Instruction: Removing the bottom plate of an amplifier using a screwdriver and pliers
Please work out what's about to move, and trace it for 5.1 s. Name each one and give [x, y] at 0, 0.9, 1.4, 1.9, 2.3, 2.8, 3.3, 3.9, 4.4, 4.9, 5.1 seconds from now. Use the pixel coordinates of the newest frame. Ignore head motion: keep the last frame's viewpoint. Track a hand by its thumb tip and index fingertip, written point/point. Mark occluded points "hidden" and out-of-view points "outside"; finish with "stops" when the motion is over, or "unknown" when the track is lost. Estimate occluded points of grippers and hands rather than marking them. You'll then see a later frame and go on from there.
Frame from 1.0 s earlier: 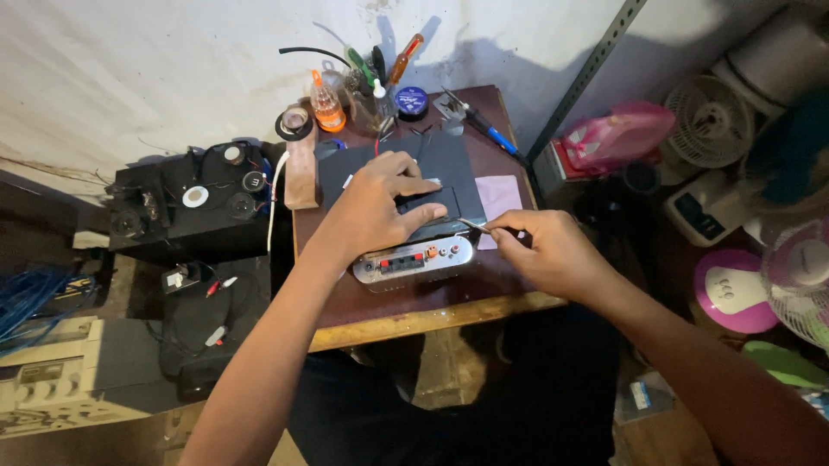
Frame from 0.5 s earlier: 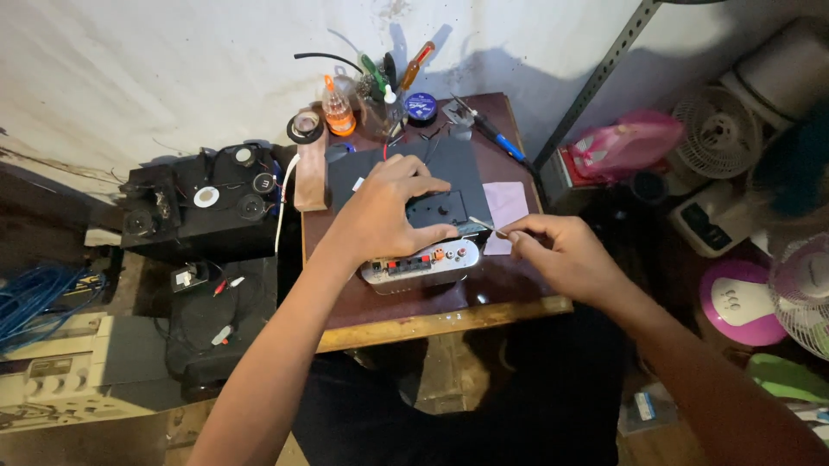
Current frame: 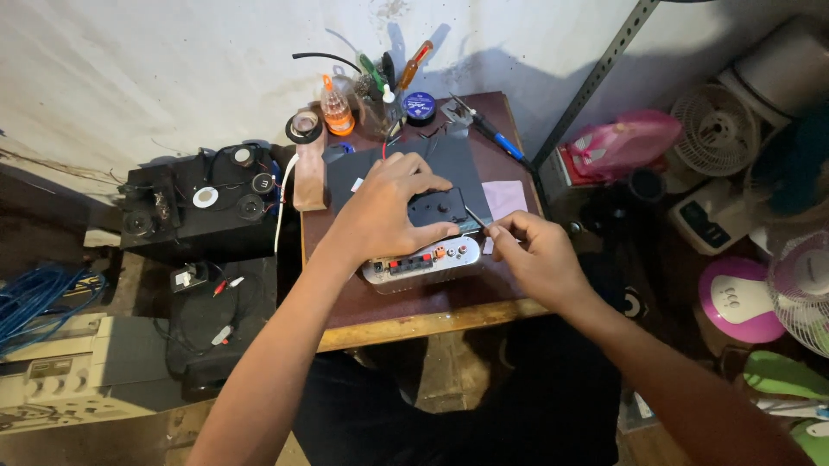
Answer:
thin metal screwdriver: [481, 221] [478, 218] [477, 229] [458, 231] [434, 233] [434, 235] [439, 235] [497, 226] [499, 245] stops
black amplifier plate with circuit board: [434, 208] [434, 208] [434, 208] [434, 208] [434, 208] [434, 208] [434, 208] [434, 208] [434, 208] [418, 208] [416, 206]
left hand: [449, 229]/[449, 188] [421, 231]/[418, 180] [404, 236]/[406, 180] [398, 241]/[396, 170] [398, 241]/[397, 169] [399, 239]/[398, 163] [414, 240]/[404, 151] [413, 236]/[407, 165] [410, 236]/[405, 168] [410, 238]/[404, 164] [405, 241]/[399, 167]
right hand: [498, 230]/[489, 241] [496, 229]/[489, 239] [502, 237]/[490, 244] [478, 238]/[477, 242] [455, 238]/[459, 246] [454, 234]/[454, 246] [456, 237]/[457, 246] [503, 206]/[508, 203] [477, 190]/[483, 162] [440, 225]/[431, 189] [435, 223]/[426, 186]

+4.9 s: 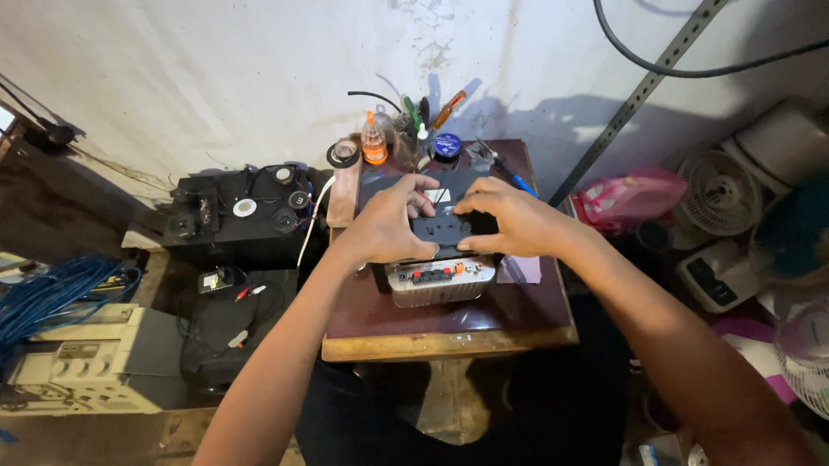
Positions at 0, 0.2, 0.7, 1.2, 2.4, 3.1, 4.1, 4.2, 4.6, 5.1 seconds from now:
black amplifier plate with circuit board: [444, 229] [443, 228] [451, 214] [449, 213] [453, 209] [455, 210] [463, 178] [461, 180] [465, 188] [464, 186]
left hand: [436, 253]/[436, 190] [432, 255]/[432, 191] [414, 238]/[428, 179] [413, 242]/[435, 183] [454, 237]/[444, 214] [452, 246]/[445, 198] [426, 224]/[437, 205] [425, 220]/[431, 203] [427, 210]/[440, 209] [432, 221]/[435, 215]
right hand: [464, 245]/[458, 212] [459, 243]/[454, 210] [467, 229]/[463, 198] [464, 227]/[458, 197] [467, 229]/[466, 192] [455, 238]/[454, 199] [460, 173]/[461, 148] [459, 179]/[458, 152] [468, 177]/[467, 163] [463, 167]/[461, 152]

